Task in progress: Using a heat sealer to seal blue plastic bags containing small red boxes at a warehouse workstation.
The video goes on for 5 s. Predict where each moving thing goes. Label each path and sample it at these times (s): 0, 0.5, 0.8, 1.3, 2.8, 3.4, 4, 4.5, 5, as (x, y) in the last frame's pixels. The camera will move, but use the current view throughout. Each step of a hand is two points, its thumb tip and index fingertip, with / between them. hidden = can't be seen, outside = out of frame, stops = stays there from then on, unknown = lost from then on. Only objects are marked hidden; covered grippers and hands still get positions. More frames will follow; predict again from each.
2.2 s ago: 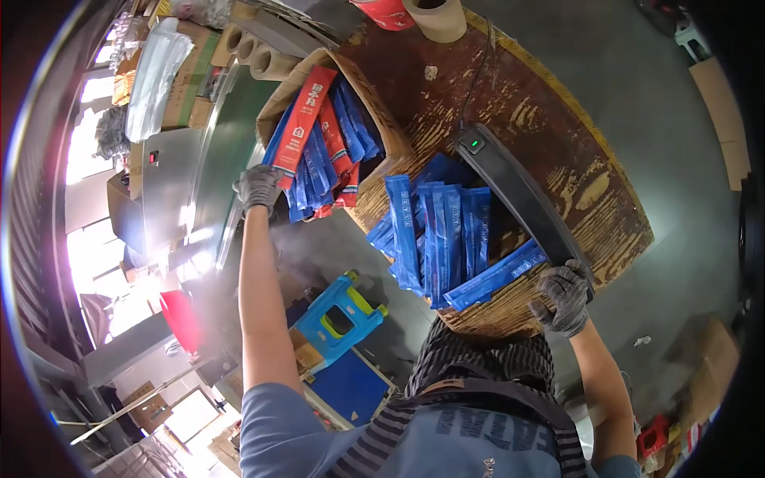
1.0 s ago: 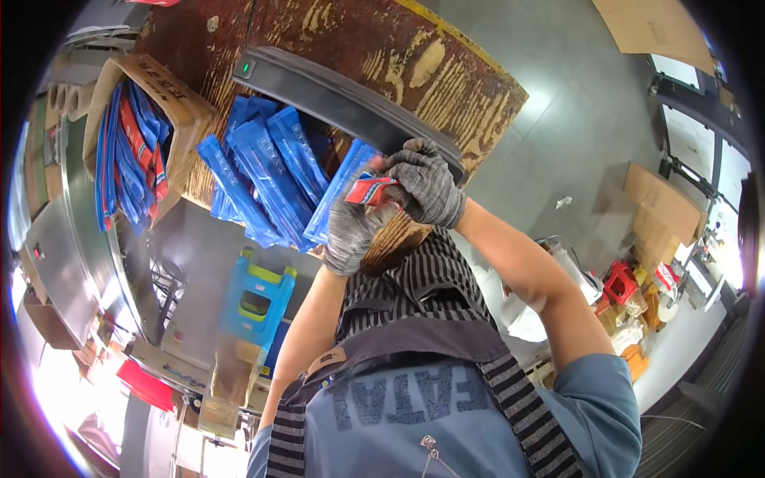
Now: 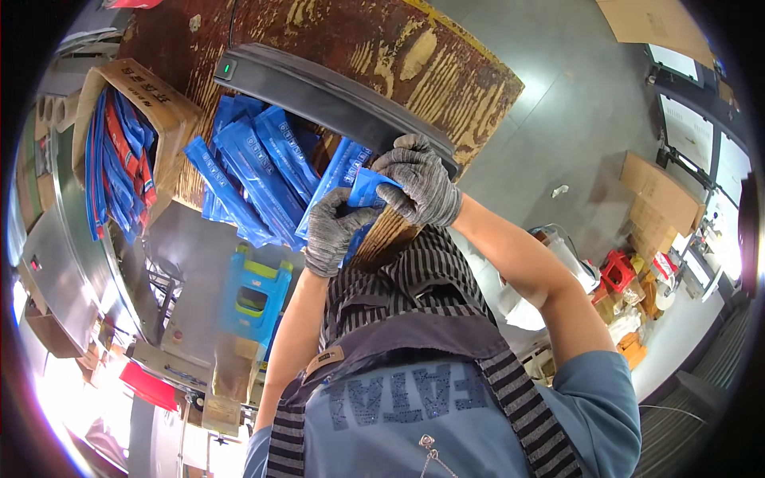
black heat sealer with hinged lid: (339, 105) (336, 107) (343, 113) (339, 137) (333, 101) (329, 98) (334, 98) (331, 99) (288, 113)
pile of blue plastic bags: (253, 173) (253, 173) (253, 173) (253, 173) (245, 172) (266, 167) (245, 167) (230, 155) (240, 162)
blue and red plastic bag: (333, 184) (322, 190) (272, 153) hidden hidden hidden hidden hidden hidden
blue and red plastic bag: (368, 197) (354, 230) (316, 208) (330, 211) (348, 180) stops
blue and red plastic bag: hidden hidden hidden hidden hidden hidden hidden (94, 175) (80, 215)
left hand: (374, 215)/(365, 194) (368, 204)/(352, 162) (328, 192)/(314, 170) (330, 189)/(335, 171) (312, 191)/(243, 182) (319, 192)/(257, 161) (327, 171)/(259, 150) (272, 174)/(250, 140) (104, 251)/(92, 255)
right hand: (381, 197)/(381, 179) (370, 211)/(375, 188) (371, 222)/(375, 197) (364, 250)/(361, 227) (373, 209)/(387, 188) (375, 209)/(389, 187) (378, 212)/(388, 187) (372, 210)/(389, 187) (362, 209)/(375, 186)

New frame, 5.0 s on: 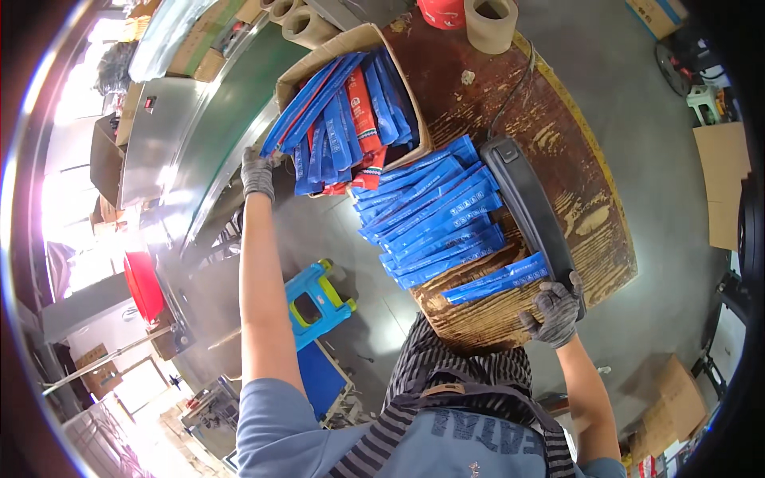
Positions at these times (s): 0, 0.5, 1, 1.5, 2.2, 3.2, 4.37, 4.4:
black heat sealer with hinged lid: (534, 217) (562, 229) (569, 241) (577, 247) (574, 253) (569, 261) (567, 266) (564, 265)
blue and red plastic bag: (496, 280) (496, 280) (496, 280) (496, 280) (500, 275) (523, 268) hidden hidden
blue and red plastic bag: (301, 104) (281, 160) (546, 317) (537, 318) (548, 321) (534, 314) (494, 299) (491, 299)
left hand: (289, 147)/(275, 137) (249, 186)/(230, 177) (541, 316)/(536, 305) (530, 317)/(540, 292) (498, 287)/(505, 252) (520, 321)/(522, 308) (514, 287)/(518, 271) (514, 282)/(517, 266)
right hand: (528, 315)/(545, 308) (535, 321)/(552, 311) (546, 316)/(552, 305) (545, 334)/(557, 315) (553, 329)/(555, 318) (534, 331)/(543, 318) stops

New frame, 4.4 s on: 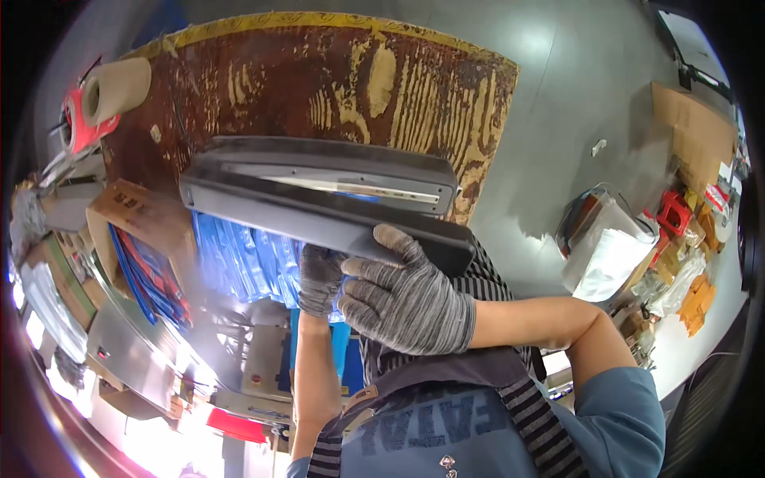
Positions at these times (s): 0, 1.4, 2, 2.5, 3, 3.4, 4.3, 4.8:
black heat sealer with hinged lid: (325, 217) (312, 176) (317, 168) (320, 167) (316, 183) stops
blue and red plastic bag: (339, 287) (350, 235) stops
blue and red plastic bag: hidden hidden (135, 253) (269, 352) (366, 276) (375, 260) (366, 266) (363, 254)
left hand: (344, 244)/(336, 222) (344, 247)/(321, 224) (157, 289)/(143, 290) (247, 417)/(225, 395) (343, 283)/(363, 270) (370, 278)/(357, 264) (359, 245)/(359, 238) (379, 264)/(373, 245)
right hand: (369, 316)/(352, 301) (387, 282)/(390, 255) (395, 271)/(405, 242) (391, 274)/(393, 240) (392, 291)/(382, 251) (389, 272)/(384, 253) (383, 246)/(383, 242) (384, 242)/(386, 240)

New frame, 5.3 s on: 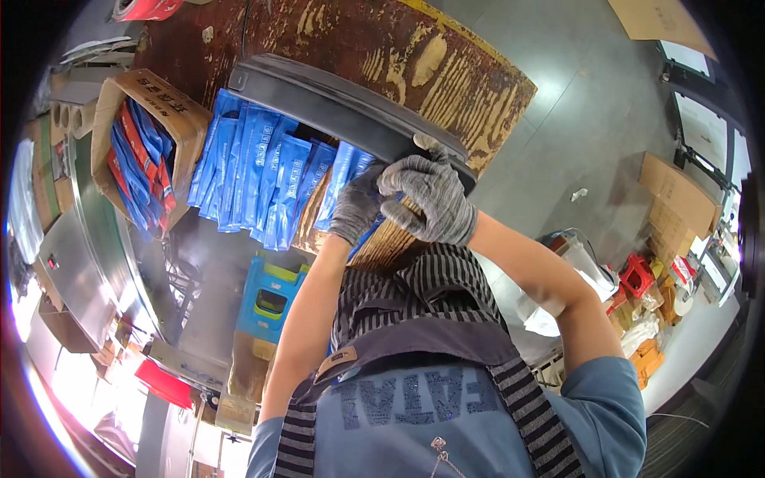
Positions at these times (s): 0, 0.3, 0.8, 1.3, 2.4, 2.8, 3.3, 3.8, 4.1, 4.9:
black heat sealer with hinged lid: (354, 119) (361, 123) (352, 147) (343, 154) (360, 106) (352, 107) (356, 108) (358, 111) (359, 116) (356, 120)
blue and red plastic bag: (338, 183) (304, 157) hidden hidden hidden hidden hidden hidden hidden hidden
blue and red plastic bag: (368, 231) (343, 214) (349, 225) (337, 229) (360, 186) (360, 186) (360, 186) (360, 186) (360, 186) (360, 179)
blue and red plastic bag: hidden hidden hidden hidden hidden hidden (127, 163) (284, 242) (366, 241) (374, 216)
left hand: (387, 196)/(382, 171) (358, 194)/(347, 174) (346, 184)/(346, 167) (334, 190)/(335, 170) (310, 177)/(265, 151) (145, 182)/(141, 166) (135, 187)/(137, 173) (298, 241)/(294, 212) (385, 231)/(384, 208) (356, 193)/(342, 168)
right hand: (388, 209)/(391, 189) (385, 219)/(387, 200) (383, 244)/(383, 227) (388, 227)/(380, 217) (397, 236)/(401, 198) (396, 229)/(407, 195) (399, 228)/(411, 194) (392, 231)/(404, 203) (387, 219)/(391, 194) (391, 200)/(401, 201)

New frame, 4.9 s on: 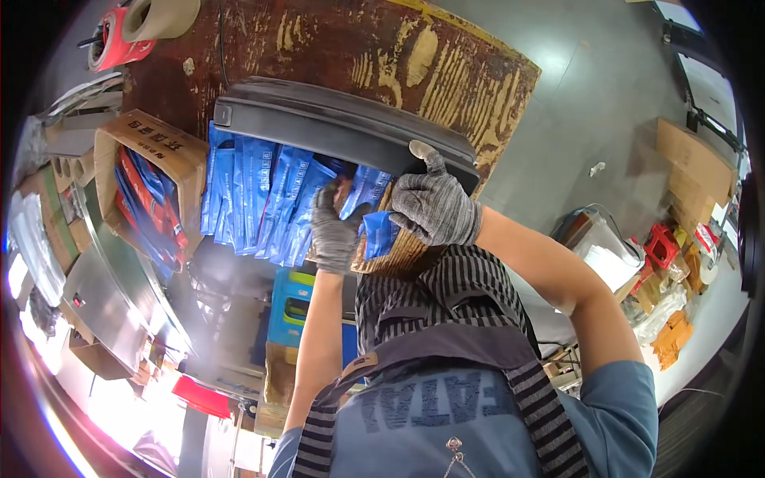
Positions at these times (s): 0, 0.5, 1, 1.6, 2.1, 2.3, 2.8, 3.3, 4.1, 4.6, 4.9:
black heat sealer with hinged lid: (347, 136) (350, 142) (354, 144) (352, 166) (345, 169) (345, 166) (337, 145) (347, 128) (352, 123) (345, 128) (348, 131)
blue and red plastic bag: (362, 194) (337, 200) (332, 211) hidden hidden hidden hidden hidden hidden hidden hidden
blue and red plastic bag: (379, 233) (376, 241) (366, 234) (361, 174) (361, 170) (355, 219) (354, 202) (366, 192) stops
blue and red plastic bag: hidden hidden hidden hidden hidden hidden hidden (134, 206) (110, 289) (374, 231) (380, 216)
left hand: (362, 205)/(343, 183) (344, 213)/(320, 190) (377, 249)/(373, 231) (353, 211)/(342, 191) (361, 211)/(350, 189) (368, 211)/(360, 189) (358, 209)/(341, 183) (155, 217)/(154, 196) (92, 324)/(86, 301) (353, 230)/(351, 213) (367, 216)/(363, 203)
right hand: (394, 214)/(404, 214) (395, 231)/(403, 230) (388, 244)/(388, 217) (379, 255)/(374, 239) (384, 240)/(379, 235) (385, 239)/(381, 233) (383, 254)/(385, 222) (398, 241)/(408, 200) (400, 236)/(413, 198) (388, 228)/(390, 208) (395, 221)/(401, 210)

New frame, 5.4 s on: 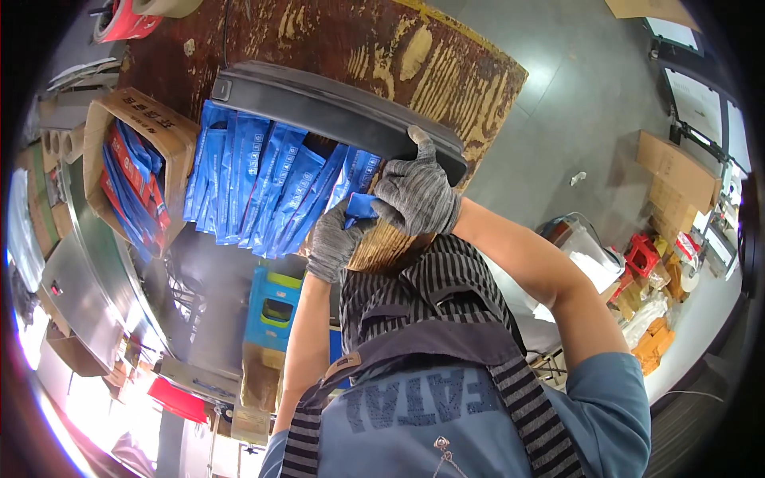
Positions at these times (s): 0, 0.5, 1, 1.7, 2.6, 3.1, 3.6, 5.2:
black heat sealer with hinged lid: (339, 117) (335, 122) (345, 137) (335, 148) (343, 104) (335, 106) (341, 102) (342, 115)
blue and red plastic bag: (353, 177) (332, 189) (293, 189) hidden hidden hidden hidden hidden
blue and red plastic bag: (360, 208) (368, 199) (346, 233) (343, 224) (360, 187) stops
blue and red plastic bag: hidden hidden hidden hidden hidden (111, 187) (105, 207) (374, 223)
left hand: (375, 224)/(364, 204) (382, 213)/(372, 174) (367, 187)/(354, 163) (360, 192)/(351, 169) (316, 187)/(268, 165) (130, 200)/(125, 188) (121, 218)/(116, 204) (373, 197)/(372, 187)
right hand: (381, 203)/(391, 200) (373, 230)/(382, 206) (377, 249)/(389, 230) (382, 228)/(378, 217) (391, 224)/(406, 189) (389, 219)/(408, 189) (395, 216)/(415, 188) (391, 200)/(385, 191)

